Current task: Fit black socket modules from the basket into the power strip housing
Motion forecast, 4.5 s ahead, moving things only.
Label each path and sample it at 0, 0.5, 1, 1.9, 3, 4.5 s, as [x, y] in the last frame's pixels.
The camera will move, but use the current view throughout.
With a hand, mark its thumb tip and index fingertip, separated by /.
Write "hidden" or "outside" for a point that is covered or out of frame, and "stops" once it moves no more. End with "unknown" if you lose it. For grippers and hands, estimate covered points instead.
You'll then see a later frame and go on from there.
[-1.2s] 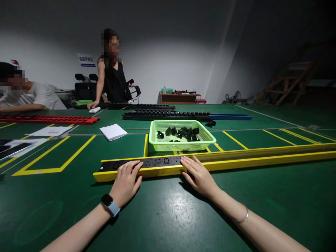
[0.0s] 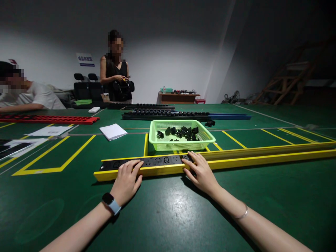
right hand: [187, 169]/[183, 160] [186, 170]/[183, 160] [186, 168]/[183, 160] [186, 170]/[182, 161] [186, 167]/[186, 164] [183, 177]/[176, 164]

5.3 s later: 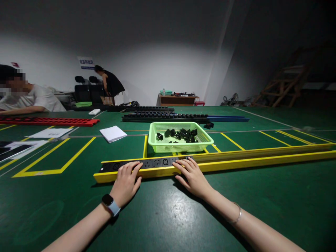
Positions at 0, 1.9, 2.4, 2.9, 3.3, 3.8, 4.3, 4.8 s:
long yellow power strip housing: [215, 164] [217, 164] [218, 164] [218, 164] [216, 163] [216, 163] [226, 162] [225, 161]
black socket modules: [179, 160] [182, 160] [182, 160] [182, 160] [182, 160] [182, 160] [197, 159] [199, 158]
right hand: [177, 177]/[173, 164] [182, 173]/[177, 164] [183, 172]/[177, 164] [179, 173]/[175, 164] [180, 172]/[177, 165] [180, 171]/[178, 166] [192, 162]/[191, 162] [184, 173]/[179, 162]

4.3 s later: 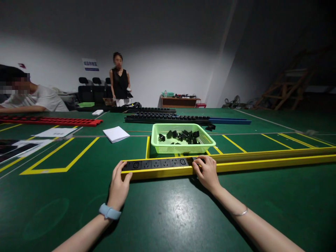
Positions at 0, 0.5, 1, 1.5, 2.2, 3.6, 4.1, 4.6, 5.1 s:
right hand: [194, 164]/[193, 164] [187, 174]/[182, 163] [186, 174]/[180, 164] [187, 173]/[182, 164] [187, 172]/[183, 164] [183, 178]/[177, 166] [184, 175]/[179, 165] stops

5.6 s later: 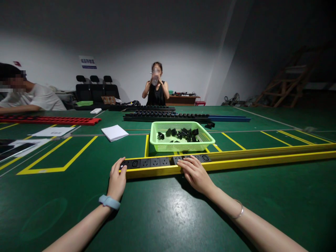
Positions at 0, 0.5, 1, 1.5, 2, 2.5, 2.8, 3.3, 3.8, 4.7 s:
long yellow power strip housing: [227, 162] [227, 162] [228, 162] [228, 162] [228, 162] [227, 162] [236, 161] stops
black socket modules: [194, 159] [195, 159] [195, 159] [195, 159] [195, 159] [195, 159] [205, 158] [206, 157] [206, 157] [203, 158]
left hand: [125, 165]/[126, 159] [125, 165]/[119, 159] [127, 165]/[120, 159] [128, 166]/[121, 159] [129, 166]/[121, 158] [128, 167]/[121, 158] [137, 174]/[133, 158] [138, 171]/[135, 158] stops
right hand: [185, 171]/[177, 164] [186, 170]/[180, 164] [184, 171]/[178, 162] [183, 171]/[178, 161] [184, 173]/[178, 162] [184, 172]/[178, 162] [190, 165]/[188, 154] [189, 167]/[187, 158] [189, 167]/[188, 159] [184, 177]/[177, 166]

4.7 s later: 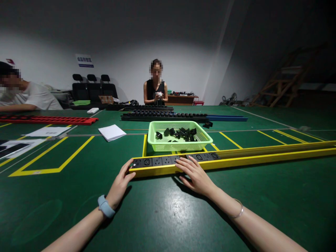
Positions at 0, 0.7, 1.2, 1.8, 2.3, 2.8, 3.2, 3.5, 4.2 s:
long yellow power strip housing: [235, 160] [235, 159] [235, 159] [236, 159] [235, 159] [236, 159] [235, 159] [236, 159] [243, 158]
right hand: [182, 177]/[175, 166] [183, 172]/[178, 165] [182, 173]/[176, 163] [182, 172]/[178, 162] [182, 171]/[179, 162] [182, 170]/[178, 162] [181, 173]/[173, 165] [182, 168]/[174, 164] [189, 165]/[182, 162]

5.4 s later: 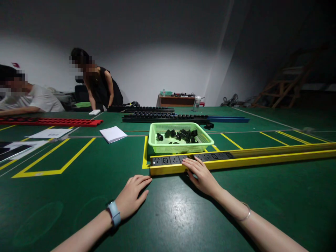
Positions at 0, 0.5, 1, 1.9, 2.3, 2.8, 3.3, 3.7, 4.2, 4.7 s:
right hand: [191, 172]/[182, 163] [190, 171]/[183, 163] [189, 172]/[183, 162] [189, 171]/[183, 161] [191, 169]/[186, 161] [191, 169]/[186, 161] [190, 170]/[185, 162] [187, 169]/[181, 161] [187, 166]/[181, 161] [187, 166]/[183, 163]

